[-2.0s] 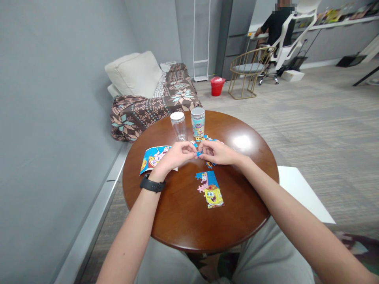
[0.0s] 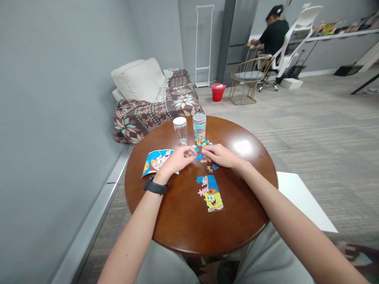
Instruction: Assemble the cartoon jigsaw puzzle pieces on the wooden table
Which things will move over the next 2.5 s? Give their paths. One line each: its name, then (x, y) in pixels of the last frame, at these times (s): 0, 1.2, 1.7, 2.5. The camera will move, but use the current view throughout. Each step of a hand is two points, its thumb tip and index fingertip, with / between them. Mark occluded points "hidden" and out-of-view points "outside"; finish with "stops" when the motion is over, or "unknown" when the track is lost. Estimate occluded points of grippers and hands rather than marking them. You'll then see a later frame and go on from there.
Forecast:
right hand: (202, 152)/(208, 159) (209, 147)/(204, 146) (206, 151)/(201, 150) (225, 137)/(221, 142)

